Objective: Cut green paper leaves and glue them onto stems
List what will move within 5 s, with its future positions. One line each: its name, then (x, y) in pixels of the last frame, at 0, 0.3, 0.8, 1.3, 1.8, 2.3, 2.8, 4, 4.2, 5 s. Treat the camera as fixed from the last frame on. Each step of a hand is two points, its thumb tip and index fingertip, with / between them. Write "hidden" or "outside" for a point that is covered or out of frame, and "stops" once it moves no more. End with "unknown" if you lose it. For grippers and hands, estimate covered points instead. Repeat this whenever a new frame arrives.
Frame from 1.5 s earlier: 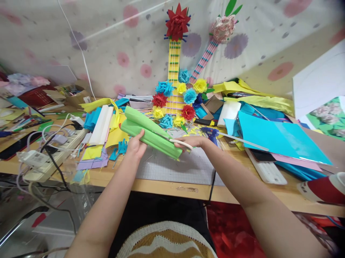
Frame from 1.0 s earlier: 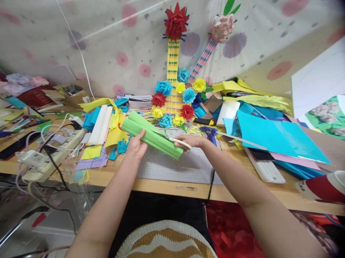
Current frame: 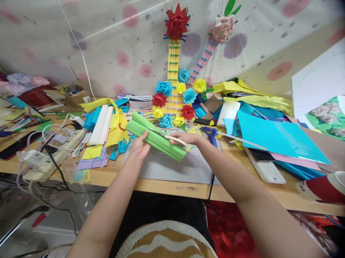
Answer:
white-handled scissors: (167, 137) (167, 137) (166, 137) (166, 130) (164, 131) (163, 130) (161, 130) (177, 126) (186, 137) (189, 140)
curled green paper sheet: (156, 141) (156, 141) (156, 142) (153, 136) (157, 139) (159, 141) (159, 141) (162, 144) (157, 140) (191, 98)
narrow green paper strip: (154, 128) (154, 128) (154, 129) (153, 125) (157, 125) (158, 127) (159, 127) (169, 137) (168, 138) (167, 140)
left hand: (149, 130)/(148, 125) (149, 130)/(148, 124) (150, 130)/(148, 125) (147, 124)/(147, 121) (151, 126)/(151, 121) (153, 128)/(153, 123) (154, 128)/(155, 124) (157, 130)/(158, 127) (153, 128)/(154, 125) (155, 105)/(152, 107)
right hand: (167, 144)/(169, 145) (167, 142)/(170, 144) (167, 143)/(173, 144) (166, 136)/(173, 140) (163, 136)/(161, 137) (161, 138)/(160, 139) (159, 136)/(156, 135) (173, 131)/(181, 136) (183, 140)/(189, 140) (185, 115)/(184, 119)

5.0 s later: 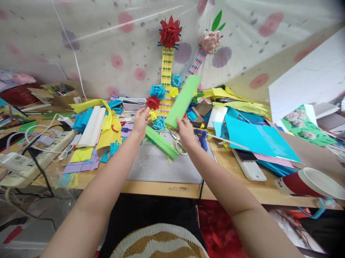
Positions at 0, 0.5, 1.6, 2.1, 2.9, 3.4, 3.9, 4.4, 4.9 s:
curled green paper sheet: (183, 102) (235, 125) stops
narrow green paper strip: (161, 142) (161, 143) (161, 137) (160, 137) (155, 131) (155, 132) (153, 133) (152, 136) (153, 139)
left hand: (149, 108)/(146, 109) (149, 132)/(145, 128) (159, 138)/(155, 133) (162, 138)/(159, 131) (161, 137)/(160, 137) (161, 136)/(159, 138) (161, 136)/(159, 137) (157, 134)/(156, 134) (160, 136)/(158, 137)
right hand: (177, 117)/(177, 121) (165, 131)/(166, 128) (163, 139)/(162, 135) (161, 138)/(164, 131) (159, 147)/(163, 145) (157, 146)/(164, 145) (157, 148)/(164, 147) (159, 148)/(164, 149) (161, 150)/(165, 150)

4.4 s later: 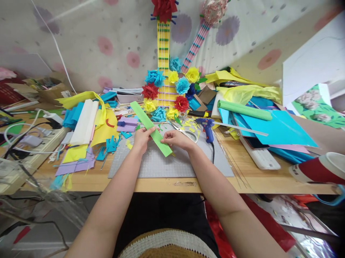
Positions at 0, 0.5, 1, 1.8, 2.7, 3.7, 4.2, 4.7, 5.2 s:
narrow green paper strip: (151, 129) (152, 132) (155, 140) (159, 139) (155, 131) (154, 132) (153, 132) (153, 130) (152, 129)
left hand: (157, 126)/(155, 127) (160, 128)/(158, 129) (135, 119)/(138, 121) (160, 131)/(162, 129) (158, 131)/(160, 128) (157, 128)/(155, 127) (155, 128)/(154, 125) (152, 126)/(152, 123) (160, 127)/(162, 127)
right hand: (160, 142)/(165, 143) (162, 144)/(167, 144) (169, 148)/(174, 148) (167, 139)/(162, 133) (162, 138)/(165, 139) stops

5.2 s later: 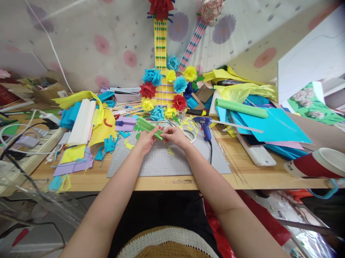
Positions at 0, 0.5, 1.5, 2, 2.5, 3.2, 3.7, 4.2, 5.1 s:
narrow green paper strip: (150, 128) (150, 131) (152, 132) (156, 133) (156, 132) (156, 133) (153, 132) (158, 132) (160, 134)
left hand: (158, 126)/(160, 126) (150, 122)/(156, 125) (153, 125)/(153, 126) (161, 132)/(159, 134) (161, 134)/(161, 132) (154, 126)/(158, 129) (155, 127)/(155, 127) (162, 133)/(159, 136) (167, 140)/(164, 136)
right hand: (158, 136)/(163, 135) (155, 140)/(161, 137) (157, 135)/(159, 137) (159, 138)/(160, 137) (157, 134)/(164, 138) (157, 134)/(162, 138) (154, 138)/(159, 139) (162, 127)/(164, 130) (163, 130)/(165, 131)

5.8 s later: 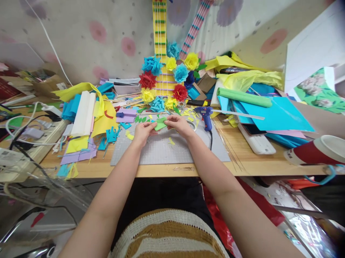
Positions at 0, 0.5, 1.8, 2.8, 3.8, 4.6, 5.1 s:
white-handled scissors: (189, 124) (189, 124) (189, 124) (181, 113) (164, 126) (166, 125) (168, 126)
narrow green paper strip: (160, 124) (160, 124) (155, 121) (150, 119) (152, 120) stops
left hand: (159, 122)/(157, 124) (157, 121)/(155, 124) (158, 121)/(156, 121) (153, 118)/(151, 119) (151, 120)/(151, 118) (151, 119)/(151, 117) (153, 118)/(151, 117)
right hand: (164, 122)/(166, 121) (163, 125)/(167, 122) (160, 123)/(165, 122) (179, 121)/(184, 119) (161, 133)/(168, 131) (163, 132)/(169, 132) (165, 133)/(172, 133)

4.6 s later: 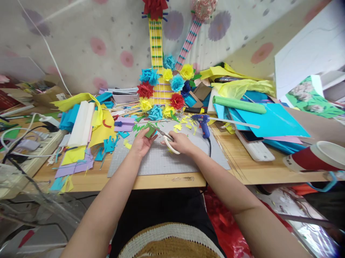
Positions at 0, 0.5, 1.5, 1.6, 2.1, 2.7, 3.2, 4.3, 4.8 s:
white-handled scissors: (164, 135) (166, 136) (170, 134) (175, 131) (177, 124) (181, 122) (173, 125) (166, 135) (167, 136)
narrow green paper strip: (151, 130) (152, 131) (157, 132) (159, 135) (164, 139) (162, 129) (151, 126) (153, 127) (154, 128)
left hand: (150, 129)/(149, 126) (151, 127)/(149, 127) (160, 129)/(158, 129) (165, 132)/(161, 131) (170, 138)/(165, 133) (165, 131)/(163, 133) (155, 125)/(153, 126) stops
right hand: (162, 141)/(168, 140) (163, 142)/(171, 142) (167, 139)/(176, 142) (169, 135)/(175, 138) (169, 136)/(174, 131) (169, 129)/(176, 127) (167, 136)/(175, 132) (162, 144)/(169, 141) (163, 146)/(171, 143)

